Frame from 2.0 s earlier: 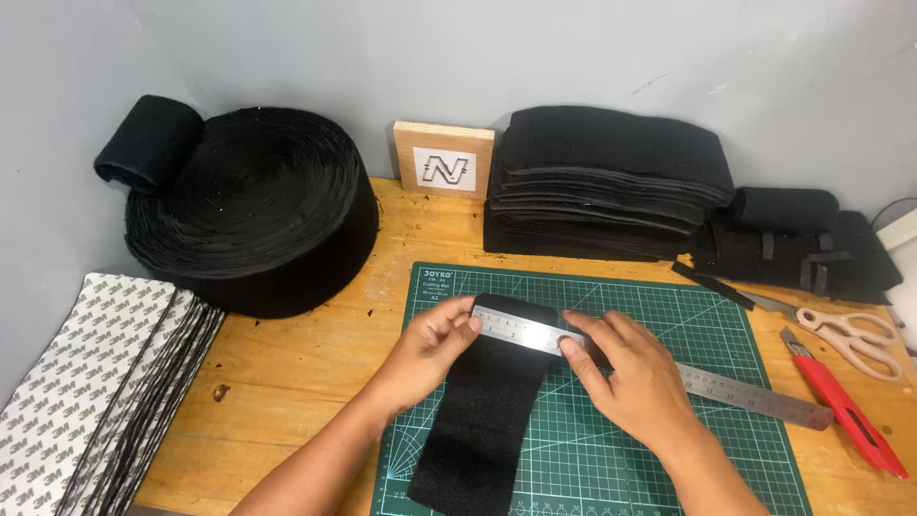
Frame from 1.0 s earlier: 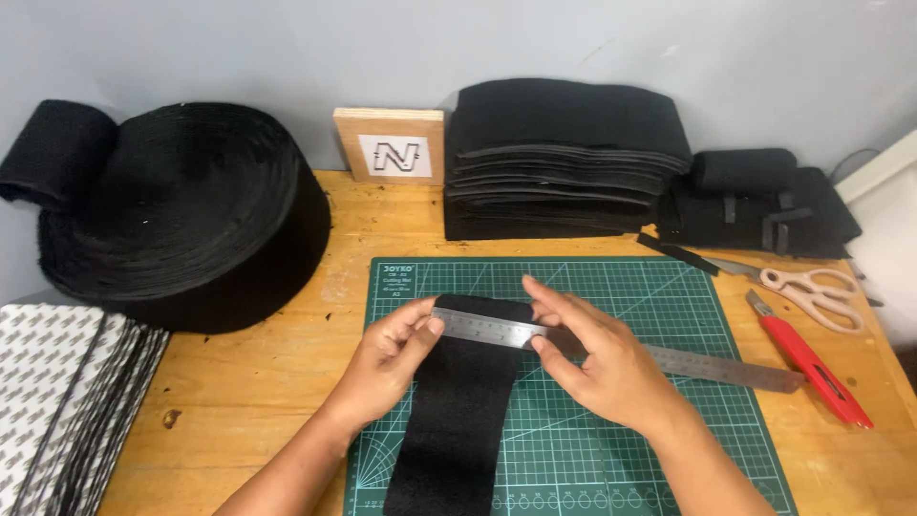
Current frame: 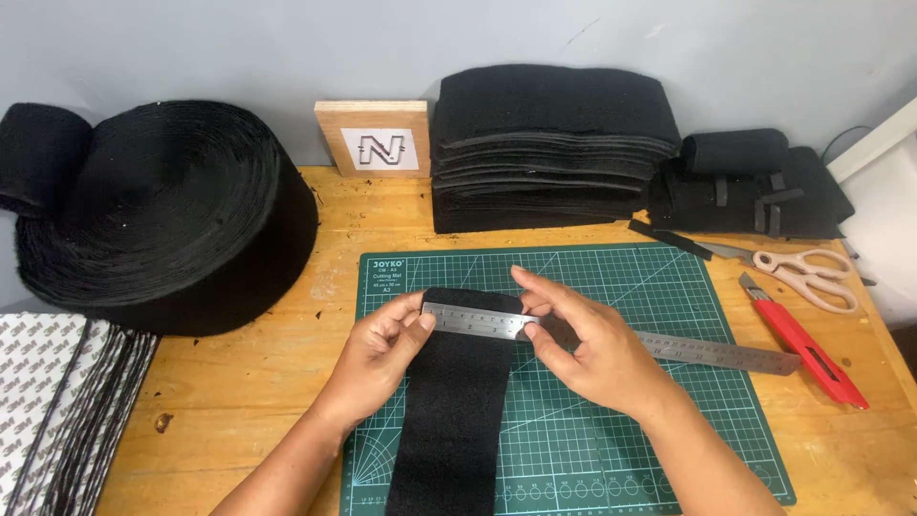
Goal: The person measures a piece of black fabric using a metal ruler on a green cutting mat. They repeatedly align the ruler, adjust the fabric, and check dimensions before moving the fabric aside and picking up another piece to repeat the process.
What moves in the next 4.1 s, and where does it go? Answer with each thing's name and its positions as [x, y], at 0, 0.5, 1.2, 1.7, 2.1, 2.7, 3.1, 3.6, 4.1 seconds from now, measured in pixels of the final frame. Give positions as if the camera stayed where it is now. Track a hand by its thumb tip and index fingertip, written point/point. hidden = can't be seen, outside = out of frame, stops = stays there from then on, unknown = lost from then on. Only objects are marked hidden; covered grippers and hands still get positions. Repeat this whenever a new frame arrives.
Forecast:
black fabric strip: [456, 407] [456, 407] [453, 410] [453, 411] [453, 410] [453, 412] [456, 410] [436, 370] [424, 362]
metal ruler: [608, 341] [606, 341] [604, 343] [600, 339] [602, 338] [601, 337] [601, 337] [600, 338] [586, 336]
left hand: [426, 319]/[442, 320] [415, 329]/[432, 306] [429, 326]/[449, 306] [423, 331]/[443, 295] [420, 329]/[440, 297] [414, 331]/[433, 301] [417, 332]/[433, 303] [386, 281]/[400, 261] [380, 363]/[379, 340]
right hand: [540, 329]/[520, 270] [538, 332]/[520, 274] [529, 337]/[513, 277] [532, 329]/[516, 275] [533, 331]/[514, 273] [536, 327]/[516, 275] [536, 327]/[516, 278] [518, 329]/[498, 311] [503, 352]/[488, 307]

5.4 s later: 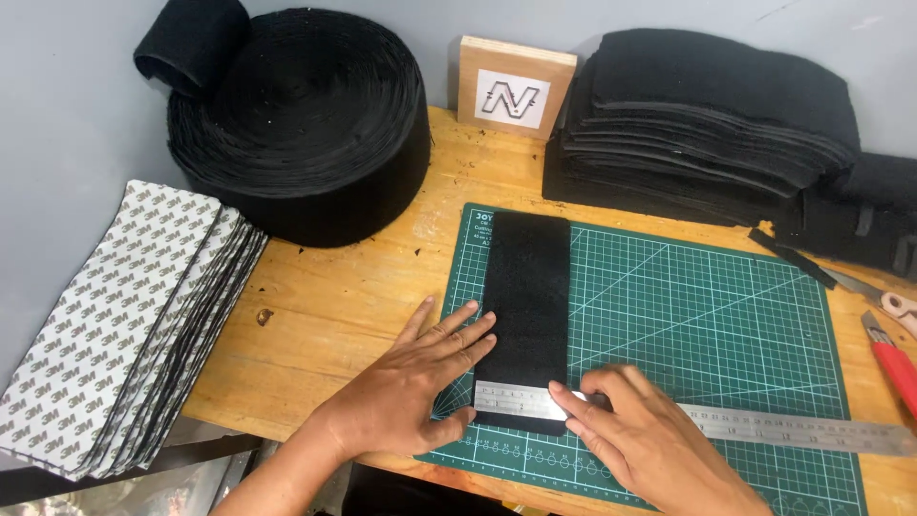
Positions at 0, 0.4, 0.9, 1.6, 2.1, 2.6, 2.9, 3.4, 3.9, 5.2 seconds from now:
black fabric strip: [526, 321] [526, 321] [526, 321] [526, 321] [526, 321] [526, 321] [526, 321] [526, 321] [527, 320] [528, 343]
metal ruler: [691, 420] [689, 422] [689, 423] [677, 420] [680, 420] [679, 421] [677, 423] [672, 425] [691, 413] [709, 427]
left hand: [474, 414]/[497, 336] [475, 410]/[495, 336] [475, 409]/[495, 336] [477, 407]/[502, 335] [474, 410]/[502, 335] [474, 411]/[502, 337] [476, 412]/[500, 335] [476, 413]/[497, 337] [486, 411]/[493, 362] [508, 334]/[493, 317]
right hand: [574, 430]/[548, 387] [575, 430]/[550, 389] [575, 436]/[549, 392] [575, 431]/[581, 397] [575, 429]/[583, 399] [575, 429]/[584, 399] [577, 433]/[581, 400] [578, 437]/[582, 400] [619, 377]/[628, 349] [592, 389]/[573, 360]

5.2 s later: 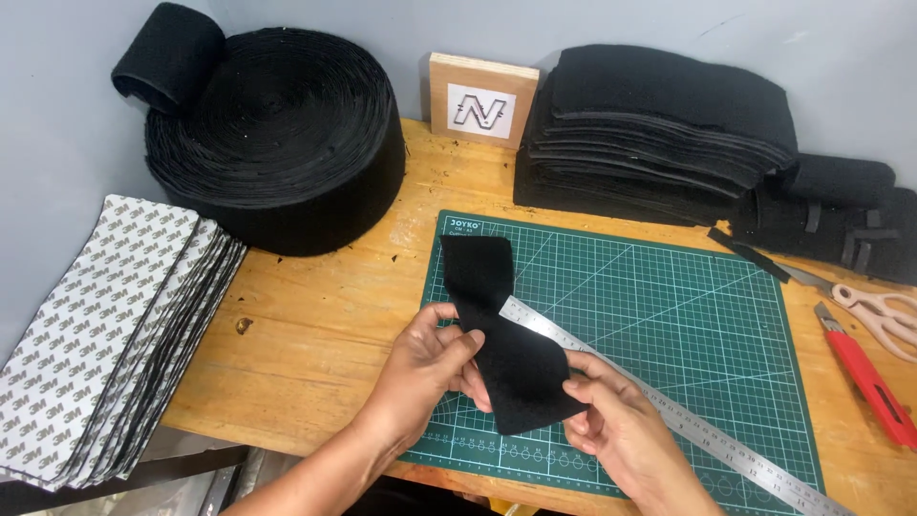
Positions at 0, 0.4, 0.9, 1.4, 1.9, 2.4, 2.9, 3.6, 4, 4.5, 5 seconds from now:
black fabric strip: [502, 341] [501, 342] [497, 333] [493, 331] [473, 328] [495, 345] [512, 345] [517, 365] [515, 379] stops
metal ruler: [665, 411] [665, 411] [665, 411] [673, 399] [656, 384] [656, 384] [656, 384] [658, 386] [666, 395] [674, 379] [672, 405]
left hand: [481, 332]/[467, 318] [465, 312]/[455, 329] [438, 301]/[427, 295] [439, 271]/[420, 280] [410, 288]/[390, 298] [413, 291]/[404, 277] [397, 330]/[378, 334] [521, 412]/[529, 363] [554, 409]/[528, 355] [520, 401]/[511, 356] [502, 425]/[489, 384]
right hand: [562, 383]/[545, 356] [569, 384]/[542, 346] [562, 372]/[583, 390] [564, 345]/[567, 332] [554, 359]/[539, 300] [558, 351]/[559, 360] [617, 319]/[627, 321] [583, 287]/[589, 253] [618, 365]/[646, 356] [649, 363]/[650, 305] [598, 404]/[579, 356]

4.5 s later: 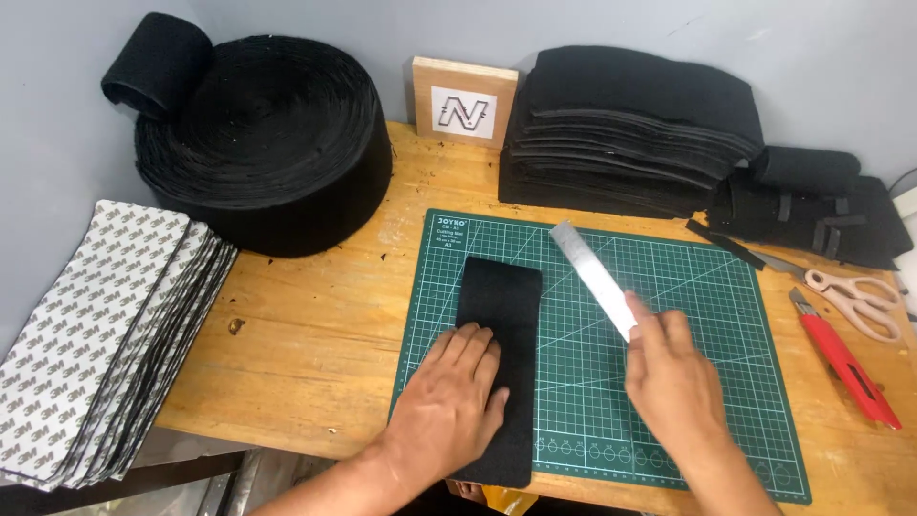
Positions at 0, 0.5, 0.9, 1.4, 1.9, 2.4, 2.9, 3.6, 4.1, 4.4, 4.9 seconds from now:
metal ruler: [656, 364] [653, 387] [650, 378] [641, 372] [639, 372] [638, 369] [636, 371] [633, 371] [633, 370] [645, 342] [638, 301]
left hand: [508, 390]/[499, 347] [491, 413]/[478, 374] [493, 415]/[478, 374] [490, 414]/[477, 374] [490, 413]/[477, 374] [491, 412]/[477, 375] [493, 415]/[477, 374] [491, 415]/[477, 374] [492, 415]/[478, 372] [491, 411]/[481, 381] [497, 399]/[491, 339]
right hand: [633, 351]/[632, 295] [585, 392]/[565, 345] [576, 389]/[553, 350] [573, 386]/[549, 348] [572, 385]/[549, 348] [572, 385]/[547, 346] [571, 384]/[548, 348] [569, 384]/[548, 349] [570, 383]/[546, 347] [573, 349]/[550, 316] [570, 310]/[550, 277]

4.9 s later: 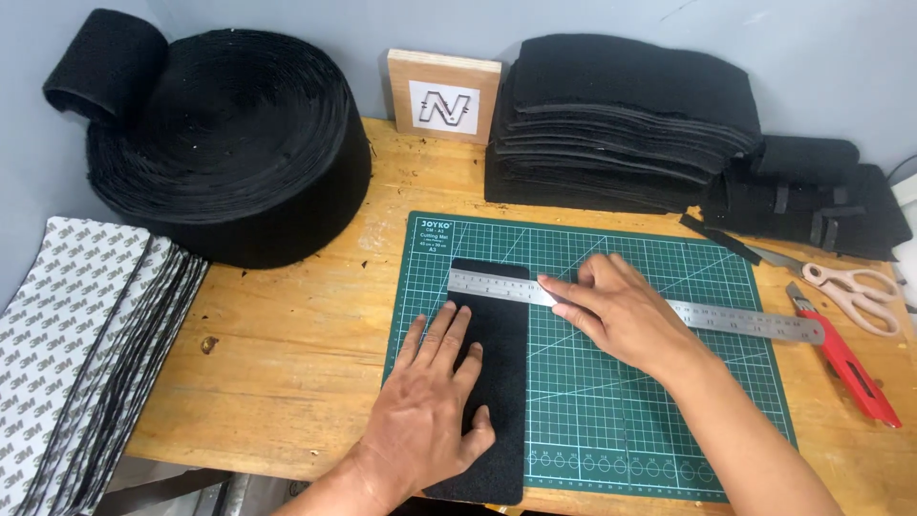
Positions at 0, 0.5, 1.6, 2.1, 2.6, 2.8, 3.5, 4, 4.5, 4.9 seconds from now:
metal ruler: [632, 305] [628, 295] [628, 295] [626, 292] [626, 291] [624, 290] [621, 288] [617, 284] stops
left hand: [487, 413]/[479, 349] [494, 375]/[468, 332] [494, 375]/[471, 328] [493, 376]/[468, 330] [494, 373]/[468, 330] [493, 374]/[469, 331] [493, 372]/[469, 329] [494, 374]/[468, 331] [503, 356]/[464, 333] [503, 357]/[462, 333]

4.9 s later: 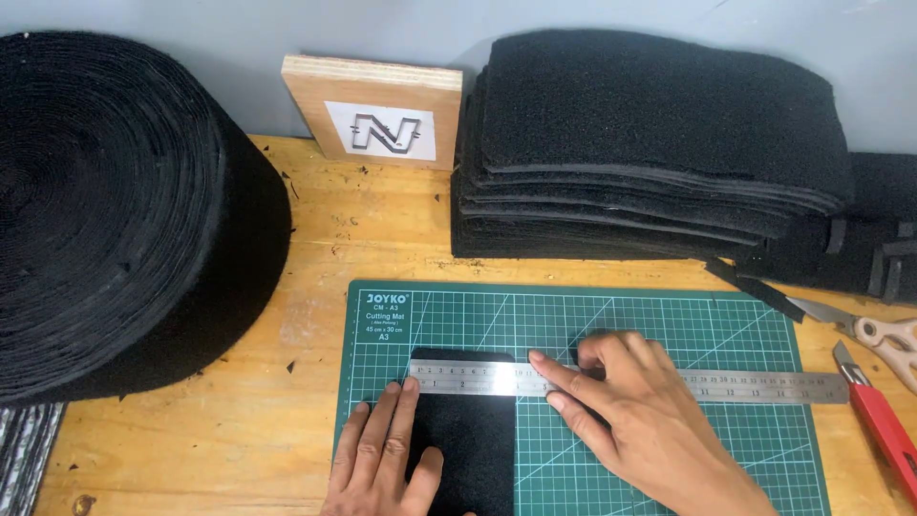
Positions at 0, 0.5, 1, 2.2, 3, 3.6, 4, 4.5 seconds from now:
black fabric strip: [466, 462] [466, 462] [466, 462] [394, 442] [389, 497] [383, 515] stops
metal ruler: [626, 383] [630, 383] [629, 376] [634, 359] stops
left hand: outside/[428, 457] [486, 512]/[432, 458] [479, 511]/[434, 447] [397, 449]/[377, 387] outside/[372, 436] outside/[354, 498] outside/[355, 495] outside/[354, 500]
right hand: [557, 404]/[529, 361] [560, 407]/[530, 361] [558, 403]/[537, 351] outside outside outside outside outside

